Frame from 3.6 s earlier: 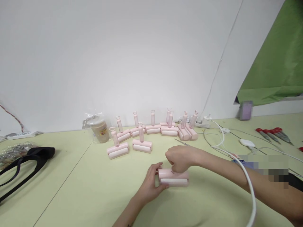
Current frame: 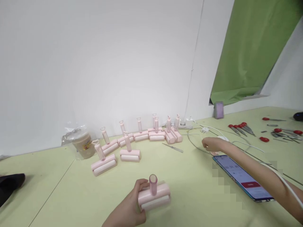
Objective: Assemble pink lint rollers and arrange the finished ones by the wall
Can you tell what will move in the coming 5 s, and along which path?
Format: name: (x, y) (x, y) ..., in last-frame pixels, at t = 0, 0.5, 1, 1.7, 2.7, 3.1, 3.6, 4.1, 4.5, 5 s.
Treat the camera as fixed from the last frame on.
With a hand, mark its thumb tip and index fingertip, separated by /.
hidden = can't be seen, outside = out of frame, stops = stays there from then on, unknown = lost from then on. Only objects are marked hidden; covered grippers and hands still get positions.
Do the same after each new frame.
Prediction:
pink lint roller: (154, 196) (157, 199) (160, 197) (160, 200) (163, 198) (164, 199) (164, 204) (163, 204) (159, 203) (155, 202)
pink loop handle cap: (214, 153) (190, 146) (154, 156) (153, 178) (150, 175) (150, 175) (153, 173) (152, 174) (154, 183) hidden
left hand: (140, 219)/(148, 184) (163, 190)/(161, 164) (159, 186)/(164, 191) (164, 184)/(158, 186) (162, 188)/(163, 190) (163, 185)/(168, 194) (166, 188)/(170, 181) (163, 187)/(163, 182) (165, 197)/(159, 191) (157, 199)/(158, 176)
right hand: (199, 147)/(202, 147) (192, 146)/(187, 145) (161, 156)/(155, 155) (156, 182)/(157, 179) (155, 182)/(149, 188) (148, 184)/(141, 200) (147, 178)/(146, 195) (147, 181)/(141, 187) (154, 194)/(153, 193) (165, 219)/(150, 170)

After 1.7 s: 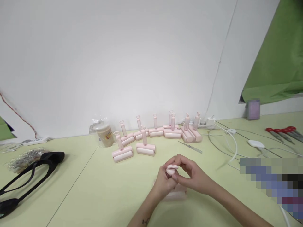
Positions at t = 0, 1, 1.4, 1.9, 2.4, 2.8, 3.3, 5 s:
pink lint roller: (175, 192) (177, 192) (178, 193) (178, 197) (177, 197) (174, 195) (170, 194) (165, 150)
pink lint roller: (156, 132) (156, 132) (156, 132) (156, 132) (156, 132) (156, 132) (156, 132) (152, 136)
left hand: (181, 178)/(174, 179) (177, 181)/(178, 184) (179, 179)/(183, 188) (181, 183)/(186, 177) (179, 181)/(178, 177) (180, 190)/(174, 184) (172, 191)/(173, 170) (131, 134)/(132, 135)
right hand: (173, 174)/(174, 172) (172, 175)/(166, 178) (165, 175)/(158, 187) (165, 169)/(163, 184) (163, 172)/(157, 177) (170, 184)/(169, 183) (179, 210)/(165, 164) (152, 135)/(152, 133)

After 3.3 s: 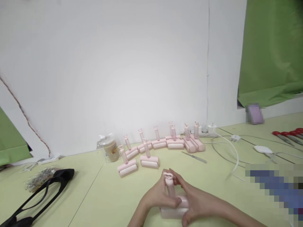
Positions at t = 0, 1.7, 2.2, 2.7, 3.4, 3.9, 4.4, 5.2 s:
pink lint roller: (175, 206) (167, 159) stops
pink lint roller: (144, 147) (144, 147) (144, 147) (146, 144) (166, 149) (169, 151) stops
pink lint roller: (159, 143) (155, 147) (152, 153) stops
pink lint roller: (172, 138) (172, 138) (172, 138) (172, 138) (172, 138) (172, 138) (169, 133) (158, 191)
pink lint roller: (175, 144) (175, 144) (175, 144) (175, 144) (175, 144) (175, 144) (172, 141) (165, 209)
left hand: (175, 201)/(175, 180) (135, 147)/(136, 147) (127, 149)/(129, 147) (130, 171)/(117, 155) (132, 164)/(122, 156) (174, 186)/(179, 184) unknown
right hand: (185, 223)/(168, 174) (156, 146)/(156, 144) (153, 148)/(152, 148) (149, 141)/(148, 140) (171, 145)/(170, 144) (167, 129)/(169, 126) (165, 122)/(166, 120) (158, 193)/(155, 181)

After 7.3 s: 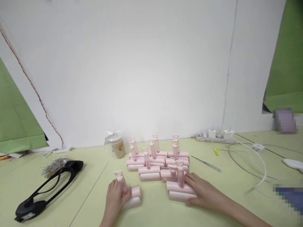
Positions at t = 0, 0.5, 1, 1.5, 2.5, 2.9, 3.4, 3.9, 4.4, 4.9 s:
pink lint roller: (177, 162) (177, 162) (177, 162) (177, 162) (177, 162) (177, 162) (177, 162) (173, 158) (175, 156) (183, 147)
pink lint roller: (136, 164) (136, 164) (136, 164) (136, 164) (136, 164) (136, 164) (136, 164) (139, 161) (142, 158) (152, 149)
pink lint roller: (156, 162) (156, 162) (156, 162) (156, 162) (156, 162) (156, 162) (156, 162) (156, 159) (159, 157) (167, 148)
pink lint roller: (137, 156) (137, 156) (137, 156) (137, 156) (137, 156) (137, 155) (139, 155) (140, 154) (143, 152) (152, 144)
pink lint roller: (178, 155) (178, 155) (178, 155) (178, 155) (178, 155) (177, 152) (176, 152) (174, 151) (175, 150) (182, 143)
pink lint roller: (159, 154) (159, 154) (159, 154) (159, 154) (159, 154) (159, 154) (159, 154) (157, 153) (158, 151) (166, 144)
pink lint roller: (150, 173) (150, 173) (150, 173) (152, 172) (155, 171) (155, 171) (155, 171) (158, 170) (161, 166) (170, 156)
pink lint roller: (130, 197) (130, 174) (129, 172) (134, 171) (133, 171) (135, 173) (135, 173) (137, 172) (141, 168) (151, 157)
pink lint roller: (182, 191) (180, 189) (182, 188) (182, 188) (182, 182) (186, 184) (186, 184) (183, 182) (184, 180) (191, 166)
pink lint roller: (169, 174) (169, 174) (170, 171) (176, 170) (177, 169) (177, 169) (177, 169) (176, 167) (178, 165) (185, 155)
left hand: (128, 187)/(125, 188) (132, 165)/(128, 161) (133, 171)/(119, 163) (135, 174)/(125, 162) (135, 175)/(126, 162) (127, 150)/(133, 151) (126, 152)/(133, 152) (140, 176)/(136, 153) (145, 173)/(142, 152) (155, 162)/(151, 146)
right hand: (188, 198)/(179, 185) (182, 192)/(175, 178) (182, 174)/(176, 170) (187, 162)/(183, 153) (190, 193)/(186, 164) (182, 146)/(181, 143) unknown

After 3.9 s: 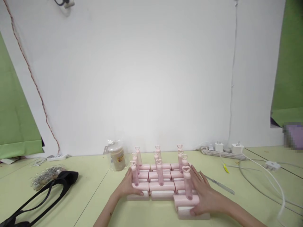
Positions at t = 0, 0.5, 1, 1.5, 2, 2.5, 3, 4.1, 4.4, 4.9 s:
pink lint roller: (180, 175) (181, 172) (189, 163) (199, 171) stops
pink lint roller: (140, 177) (144, 173) (154, 162) stops
pink lint roller: (160, 175) (162, 172) (172, 162) stops
pink lint roller: (142, 168) (145, 165) (154, 156) stops
pink lint roller: (179, 166) (180, 165) (188, 157) (190, 156) stops
pink lint roller: (160, 167) (162, 165) (170, 157) stops
pink lint roller: (162, 189) (165, 184) (175, 172) stops
pink lint roller: (138, 190) (142, 185) (154, 173) stops
pink lint roller: (191, 206) (192, 202) (199, 185) (200, 183) (200, 183) (200, 183) (201, 181) (212, 210) outside outside
pink lint roller: (182, 187) (184, 184) (192, 171) (194, 162) stops
slim metal pry tool: (220, 184) (220, 184) (222, 187) (224, 189) (226, 192) (239, 187) (271, 205) outside outside outside
white adhesive roll: hidden hidden hidden hidden hidden hidden hidden (202, 211) outside outside
left hand: (140, 196)/(137, 166) (146, 191)/(143, 166) (158, 178)/(153, 158) (152, 163)/(142, 152) unknown
right hand: (194, 216)/(185, 169) (195, 207)/(189, 169) (201, 191)/(193, 158) (209, 182)/(206, 162) (223, 191)/(225, 194) (240, 181)/(237, 181) (255, 176)/(252, 191) (245, 226)/(230, 208) outside (246, 217)/outside

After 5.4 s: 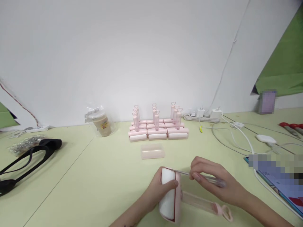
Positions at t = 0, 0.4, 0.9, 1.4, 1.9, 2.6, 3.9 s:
pink lint roller: (174, 196) (172, 193) (165, 187) (167, 182) stops
slim metal pry tool: (203, 178) (197, 183) (190, 185) (179, 182) (174, 169) (175, 171) (163, 134)
white adhesive roll: (167, 194) (165, 191) (158, 186) (150, 168) (148, 161) (147, 160) (157, 140)
left hand: (177, 182)/(173, 175) (176, 181)/(171, 172) (169, 176)/(165, 169) (158, 161)/(150, 158) (153, 162)/(150, 156) (152, 162)/(148, 155) (159, 144)/(158, 134)
right hand: (195, 174)/(195, 184) (191, 185)/(180, 184) (185, 182)/(181, 188) (178, 183)/(173, 185) (169, 169)/(169, 178) (169, 169)/(169, 179) (156, 129)/(155, 132)

